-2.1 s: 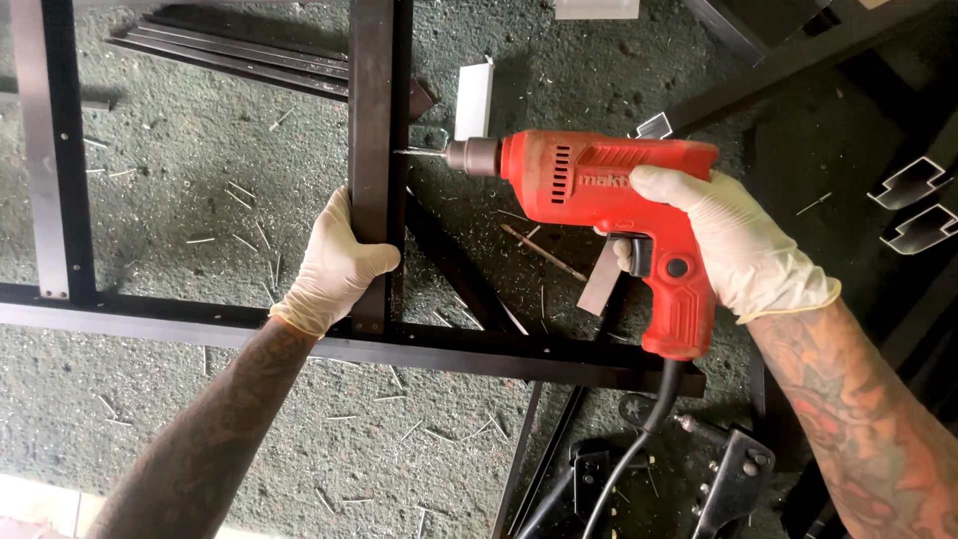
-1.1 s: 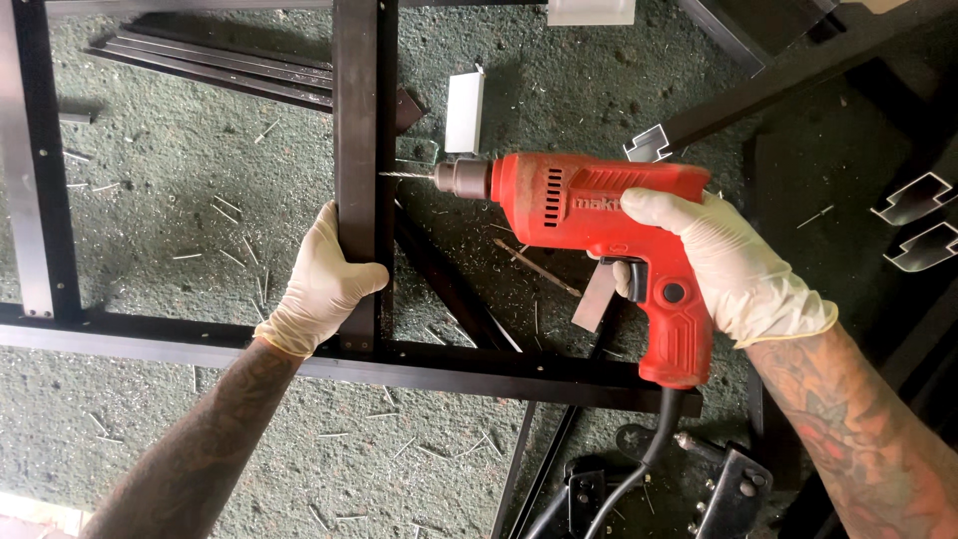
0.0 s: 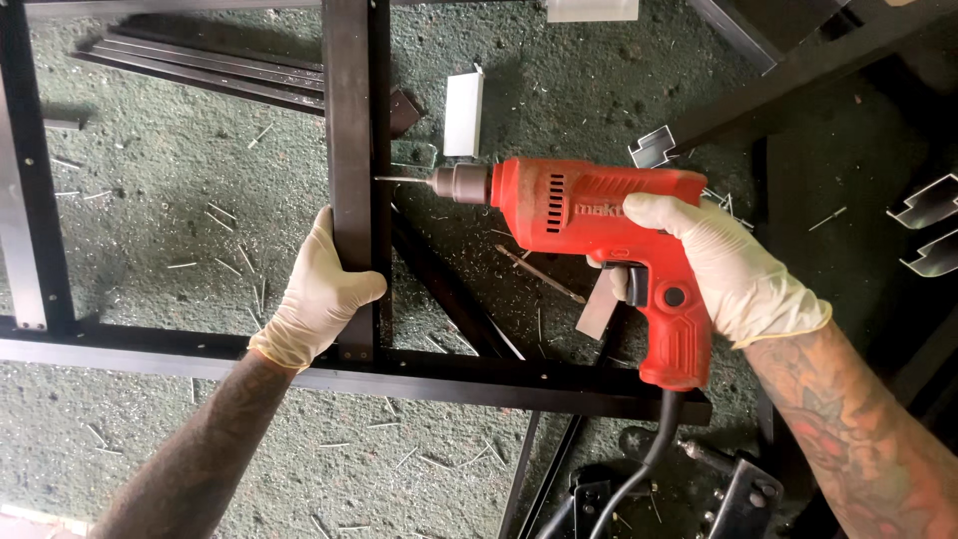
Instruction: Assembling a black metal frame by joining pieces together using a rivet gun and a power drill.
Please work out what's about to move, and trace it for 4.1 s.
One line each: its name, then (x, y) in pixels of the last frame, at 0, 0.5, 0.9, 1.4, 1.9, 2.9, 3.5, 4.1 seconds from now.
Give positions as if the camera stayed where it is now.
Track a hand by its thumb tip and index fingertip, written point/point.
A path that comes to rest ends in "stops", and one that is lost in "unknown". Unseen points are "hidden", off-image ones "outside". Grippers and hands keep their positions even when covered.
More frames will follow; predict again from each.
red power drill: (617, 226) (616, 225) (617, 225) (615, 225) (613, 227) (658, 234) (670, 225) (654, 234)
right hand: (631, 202)/(604, 202) (627, 209)/(594, 198) (626, 211)/(594, 197) (625, 213)/(599, 195) (626, 214)/(599, 191) (675, 223)/(637, 210) (702, 205)/(658, 222) (687, 212)/(692, 231)

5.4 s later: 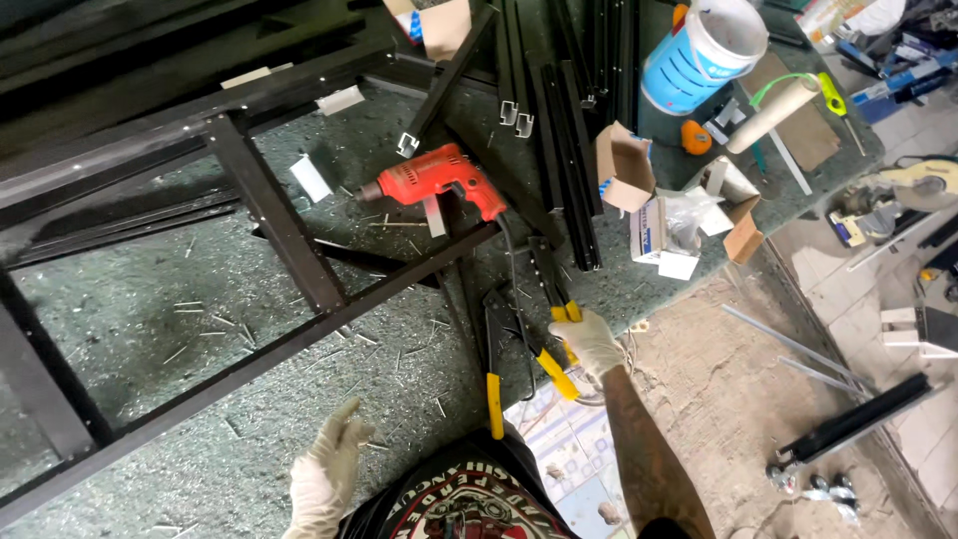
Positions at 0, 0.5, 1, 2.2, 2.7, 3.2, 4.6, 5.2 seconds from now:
yellow-handled rivet gun: (558, 296) (463, 343) (309, 498) (337, 477) (348, 472) (380, 438) (419, 343) (418, 345)
small silver rivet: hidden hidden hidden (243, 415) (292, 444) (355, 381) (333, 268) (333, 271)
left hand: (362, 432)/(363, 400) (451, 391)/(417, 332) (290, 483)/(277, 490) (322, 479)/(302, 489) (332, 480)/(320, 480) (383, 433)/(359, 409) (314, 248)/(294, 230) (315, 252)/(291, 231)
right hand: (549, 329)/(562, 321) (481, 380)/(487, 386) (259, 340)/(255, 339) (249, 419)/(233, 413) (300, 440)/(282, 430) (396, 428)/(378, 356) (434, 324)/(391, 323) (437, 337)/(407, 337)

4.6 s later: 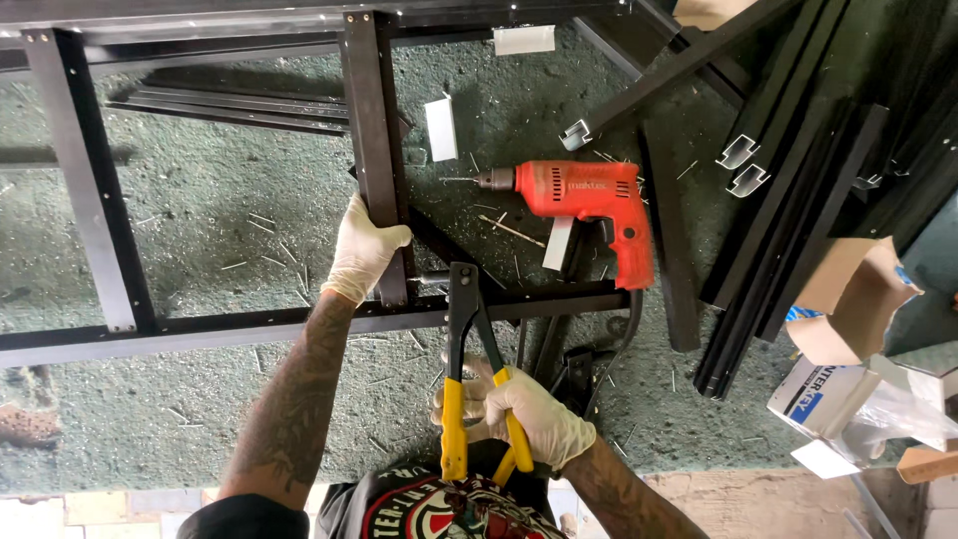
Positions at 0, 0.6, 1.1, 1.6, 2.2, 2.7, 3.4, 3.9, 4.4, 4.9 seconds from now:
yellow-handled rivet gun: (473, 367) (469, 366) (457, 372) (495, 349) (468, 366) (497, 352) (441, 377) (496, 347) (451, 375) (490, 361)
right hand: (487, 419)/(445, 375) (484, 426)/(453, 405) (459, 411)/(446, 413) (493, 344)/(483, 364) (449, 384)/(427, 407) (500, 359)/(483, 358) (422, 371)/(406, 401) (535, 322)/(513, 302) (437, 391)/(411, 408) (513, 342)/(496, 392)

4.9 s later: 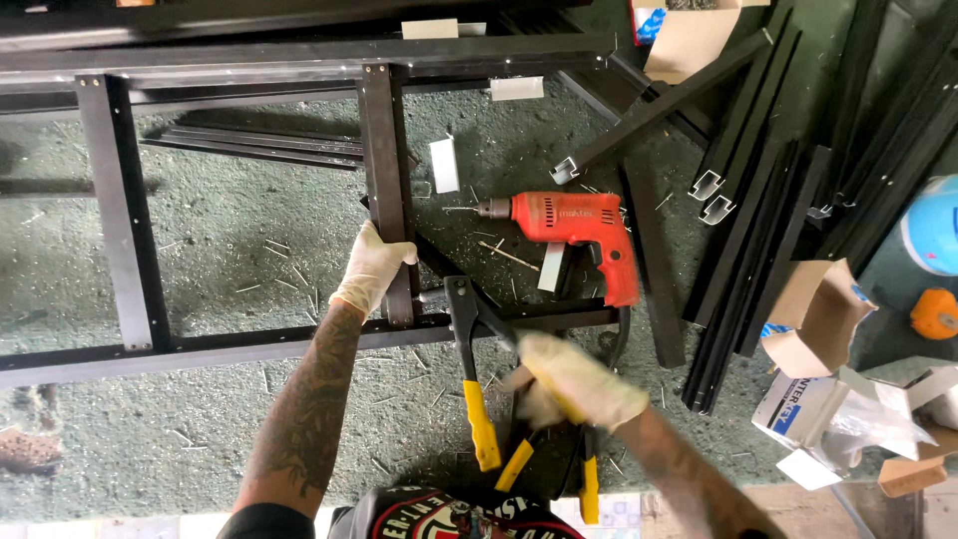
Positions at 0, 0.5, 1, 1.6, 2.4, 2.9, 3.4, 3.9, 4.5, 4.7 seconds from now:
yellow-handled rivet gun: (491, 367) (463, 381) (488, 369) (478, 365) (454, 384) (462, 377) (453, 380) (457, 379) (468, 370) (456, 378)
left hand: (411, 258)/(401, 224) (410, 258)/(401, 225) (410, 258)/(400, 223) (413, 258)/(401, 238) (450, 334)/(451, 379) (457, 326)/(472, 376) (452, 315)/(478, 356) (456, 323)/(472, 352) (457, 316)/(483, 339) (452, 320)/(483, 343)
right hand: (513, 349)/(497, 397) (456, 380)/(427, 412) (497, 349)/(479, 388) (531, 346)/(511, 346) (452, 357)/(438, 399) (485, 418)/(503, 387) (461, 395)/(409, 446) (502, 379)/(487, 386) (485, 391)/(468, 406) (461, 389)/(412, 432)

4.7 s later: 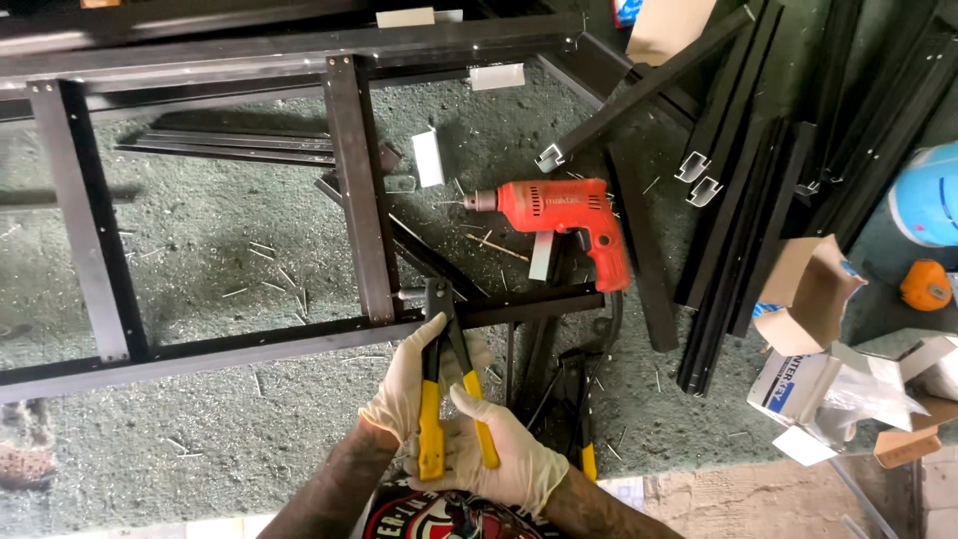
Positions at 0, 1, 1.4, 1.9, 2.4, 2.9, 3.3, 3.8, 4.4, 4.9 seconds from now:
yellow-handled rivet gun: (448, 374) (449, 382) (427, 419) (444, 434) (446, 449) (421, 465) (403, 435) (471, 356) (446, 267) (445, 264)
small silver rivet: hidden hidden hidden (649, 156) (478, 388) (448, 407) (386, 345) (419, 259) (385, 189) (381, 187)
left hand: (441, 316)/(474, 338) (479, 398)/(456, 411) (456, 433)/(433, 416) (473, 437)/(452, 443) (478, 448)/(459, 450) (454, 473)/(434, 471) (434, 435)/(425, 436) (482, 309)/(481, 330) (453, 213)/(453, 229) (454, 218)/(453, 228)
right hand: (453, 385)/(406, 431) (504, 400)/(512, 394) (647, 172)/(647, 179) (644, 179)/(644, 174) (484, 383)/(477, 378) (457, 418)/(446, 406) (446, 451)/(464, 338) (473, 420)/(444, 383) (451, 327)/(425, 292) (466, 315)/(440, 284)

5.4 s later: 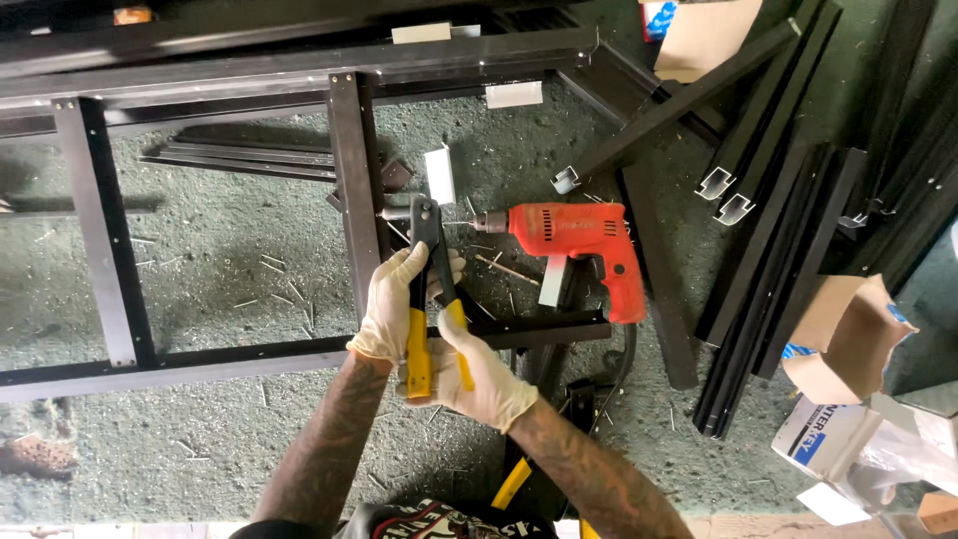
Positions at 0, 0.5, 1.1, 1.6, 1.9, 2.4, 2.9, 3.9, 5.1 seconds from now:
yellow-handled rivet gun: (434, 296) (430, 281) (416, 298) (425, 292) (417, 295) (425, 289) (434, 284) (441, 317) (275, 533)
left hand: (423, 242)/(435, 247) (426, 240)/(440, 248) (418, 236)/(434, 243) (417, 231)/(435, 236) (423, 230)/(438, 244) (420, 227)/(437, 235) (428, 229)/(445, 242) (457, 254)/(465, 270) outside/(216, 526)
right hand: (436, 316)/(393, 346) (495, 300)/(470, 286) (423, 305)/(416, 337) (443, 297)/(388, 342) (403, 300)/(399, 333) (438, 297)/(387, 345) (450, 306)/(441, 316) (419, 345)/(405, 372) outside/(279, 527)

